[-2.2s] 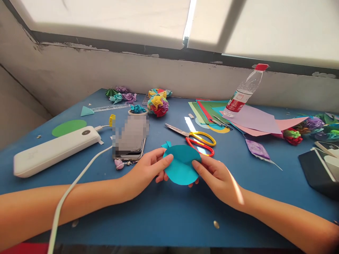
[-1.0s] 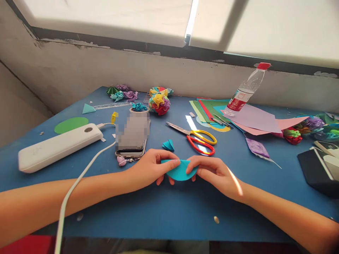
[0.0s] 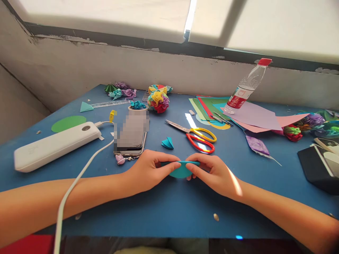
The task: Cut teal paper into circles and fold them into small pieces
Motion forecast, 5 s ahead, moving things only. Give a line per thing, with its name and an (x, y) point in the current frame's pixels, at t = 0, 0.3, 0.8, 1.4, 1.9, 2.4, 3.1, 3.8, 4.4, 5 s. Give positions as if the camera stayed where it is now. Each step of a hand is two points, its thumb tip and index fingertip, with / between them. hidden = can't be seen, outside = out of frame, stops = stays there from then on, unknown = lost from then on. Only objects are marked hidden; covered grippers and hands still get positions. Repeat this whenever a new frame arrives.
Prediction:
teal paper circle: (181, 169) (181, 175) (180, 156) (191, 171) (183, 160) (183, 155) (181, 163) (182, 164) (181, 167) (183, 172)
left hand: (180, 164)/(182, 167) (181, 167)/(183, 173) (173, 148)/(177, 149) (188, 191)/(190, 165) (180, 158)/(178, 174) (177, 154)/(183, 164) (175, 149)/(179, 155) (182, 161)/(180, 162) (181, 165)/(181, 163) (182, 168)/(184, 170)
right hand: (187, 166)/(183, 168) (186, 166)/(184, 173) (193, 153)/(191, 166) (201, 160)/(199, 172) (197, 154)/(195, 163) (193, 156)/(189, 161) (201, 163)/(184, 162) (192, 163)/(185, 160) (190, 164)/(184, 164) (189, 166)/(185, 168)

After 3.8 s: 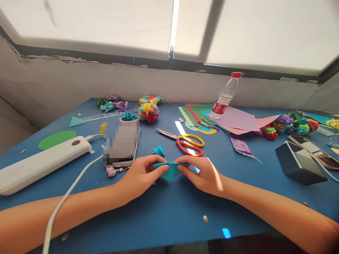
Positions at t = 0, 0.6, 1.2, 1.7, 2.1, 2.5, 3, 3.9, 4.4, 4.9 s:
teal paper circle: (171, 170) (170, 173) (172, 178) (171, 180) (172, 177) (173, 167) (174, 177) (170, 172) (168, 168) (175, 164)
left hand: (170, 167)/(170, 168) (170, 171)/(171, 169) (171, 173)/(173, 176) (171, 174)/(170, 181) (168, 167)/(157, 181) (161, 159)/(165, 164) (168, 174)/(170, 174) (167, 165)/(167, 174) (163, 157)/(166, 154) (173, 181)/(173, 161)
right hand: (180, 168)/(174, 166) (178, 169)/(173, 170) (177, 172)/(174, 174) (176, 172)/(173, 175) (180, 163)/(170, 162) (180, 156)/(174, 159) (178, 162)/(173, 167) (178, 166)/(172, 164) (177, 165)/(173, 164) (189, 159)/(180, 155)

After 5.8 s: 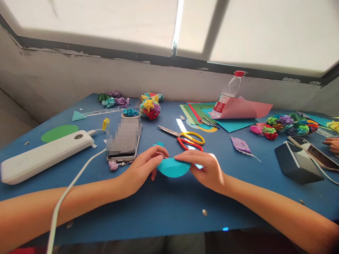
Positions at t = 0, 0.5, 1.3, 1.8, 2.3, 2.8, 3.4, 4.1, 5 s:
teal paper circle: (174, 167) (174, 175) (170, 175) (173, 175) (169, 174) (169, 166) (170, 167) (174, 173) (166, 156)
left hand: (162, 158)/(169, 160) (172, 167)/(170, 173) (173, 168)/(174, 170) (176, 166)/(170, 172) (175, 163)/(173, 169) (172, 173)/(179, 164) (170, 162)/(172, 168) (165, 167)/(162, 176) (157, 157)/(162, 159)
right hand: (189, 162)/(174, 160) (187, 168)/(174, 162) (179, 172)/(173, 168) (182, 171)/(175, 163) (177, 170)/(171, 164) (177, 165)/(174, 160) (176, 169)/(171, 159) (172, 169)/(167, 166) (164, 160)/(165, 162)

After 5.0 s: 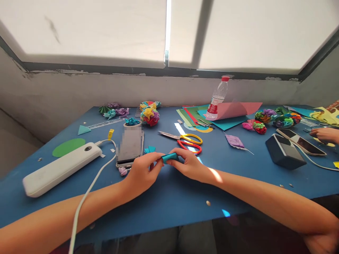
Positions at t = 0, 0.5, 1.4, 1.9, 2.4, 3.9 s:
teal paper circle: (170, 158) (175, 160) (177, 168) (175, 163) (174, 167) (173, 163)
left hand: (162, 160)/(166, 161) (165, 164)/(171, 164) (165, 166)/(174, 164) (163, 165)/(174, 162) (163, 166)/(172, 164) (166, 161)/(169, 163)
right hand: (168, 162)/(169, 163) (177, 158)/(174, 157) (179, 163)/(171, 159) (185, 162)/(173, 153) (177, 160)/(174, 161) (177, 158)/(175, 160)

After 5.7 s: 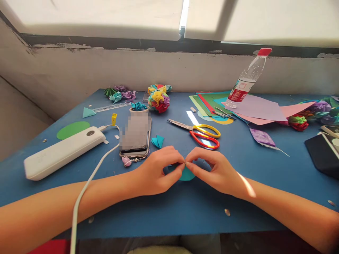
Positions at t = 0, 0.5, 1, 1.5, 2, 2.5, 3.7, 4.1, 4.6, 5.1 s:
teal paper circle: (186, 173) (192, 165) (185, 168) (185, 166) (185, 167) (189, 151) (185, 153) (187, 159) (188, 161) (190, 159)
left hand: (181, 166)/(185, 172) (173, 155)/(171, 162) (180, 160)/(179, 168) (185, 163)/(184, 174) (186, 160)/(178, 173) (181, 154)/(178, 149) (178, 151)/(174, 153) (177, 155)/(176, 162) (183, 168)/(190, 171) (183, 170)/(189, 169)
right hand: (189, 164)/(186, 166) (194, 156)/(195, 160) (190, 161)/(194, 167) (189, 159)/(191, 163) (191, 158)/(201, 174) (195, 153)/(203, 164) (200, 160)/(185, 154) (198, 168)/(185, 164) (190, 163)/(190, 155) (190, 164)/(192, 164)

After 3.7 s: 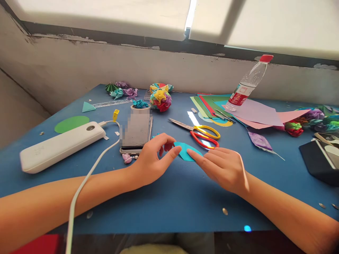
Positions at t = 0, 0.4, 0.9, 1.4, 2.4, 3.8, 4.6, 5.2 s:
teal paper circle: (187, 152) (188, 158) (190, 160) (191, 158) (191, 162) (194, 159) (195, 158) (187, 152)
left hand: (180, 149)/(176, 152) (179, 154)/(177, 160) (185, 166)/(192, 169) (184, 168)/(191, 168) (184, 168)/(184, 174) (182, 163)/(188, 168) (182, 164)/(190, 167) (178, 155)/(177, 164)
right hand: (201, 160)/(187, 153) (200, 167)/(187, 163) (191, 162)/(191, 154) (191, 163)/(193, 163) (192, 163)/(191, 161) (188, 170)/(189, 160) (191, 167)/(187, 157) (194, 172)/(194, 133)

